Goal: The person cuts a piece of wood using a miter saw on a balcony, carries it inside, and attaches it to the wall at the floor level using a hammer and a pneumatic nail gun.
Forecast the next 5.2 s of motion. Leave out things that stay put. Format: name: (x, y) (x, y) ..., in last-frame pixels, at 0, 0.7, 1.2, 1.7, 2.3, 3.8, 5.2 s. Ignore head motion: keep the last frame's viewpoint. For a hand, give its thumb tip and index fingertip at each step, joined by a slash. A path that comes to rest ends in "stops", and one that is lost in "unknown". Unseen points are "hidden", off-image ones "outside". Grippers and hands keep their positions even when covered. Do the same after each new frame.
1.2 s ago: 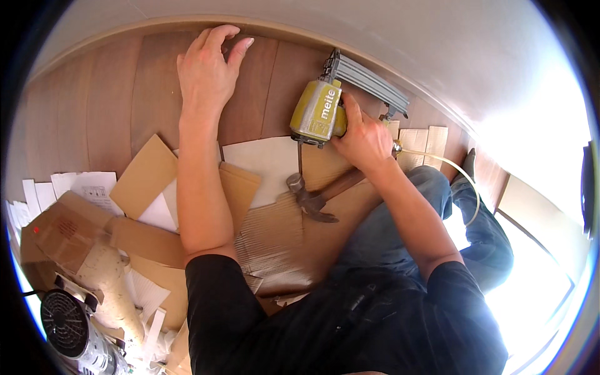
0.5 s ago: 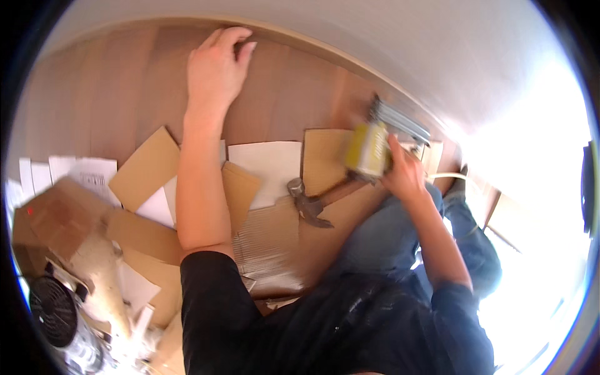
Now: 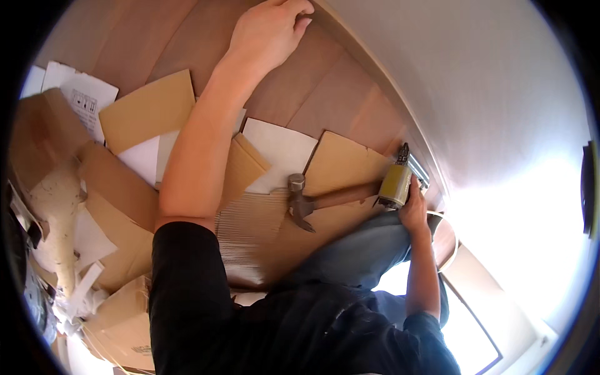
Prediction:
yellow pneumatic nail gun: (399, 182) (384, 183) stops
claw hammer with wooden handle: (321, 202) (301, 209) (336, 78) (338, 78) (340, 87) (316, 121) (390, 201)
left hand: (302, 20)/(300, 13) outside (264, 1)/outside (268, 8)/outside (269, 6)/outside (268, 8)/outside (288, 11)/(289, 5)
right hand: (402, 199)/(413, 172) (314, 219)/(312, 194) (341, 102)/(348, 76) (338, 99)/(346, 72) (340, 114)/(348, 89) (344, 67)/(347, 51) (393, 206)/(397, 194)

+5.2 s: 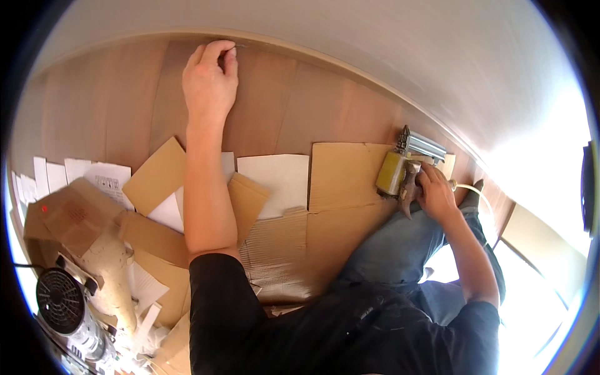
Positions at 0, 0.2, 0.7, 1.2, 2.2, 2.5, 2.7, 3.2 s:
yellow pneumatic nail gun: (397, 169) (397, 169) (397, 169) (397, 169) (397, 169) (445, 187) (466, 219) (514, 263)
claw hammer with wooden handle: (415, 186) (410, 211) (348, 230) (409, 203) (392, 144) (434, 182) (449, 226) (507, 275)
left hand: (232, 52)/(230, 47) (228, 53)/(228, 48) (235, 51)/(230, 49) (237, 53)/(231, 52) (201, 57)/(194, 44) (294, 174)/(282, 158) (302, 187)/(289, 169) (290, 177)/(272, 161)
right hand: (419, 191)/(419, 177) (404, 213)/(405, 207) (356, 232)/(357, 228) (408, 211)/(413, 204) (394, 171)/(391, 161) (428, 208)/(429, 189) (451, 242)/(450, 232) (510, 270)/(505, 259)

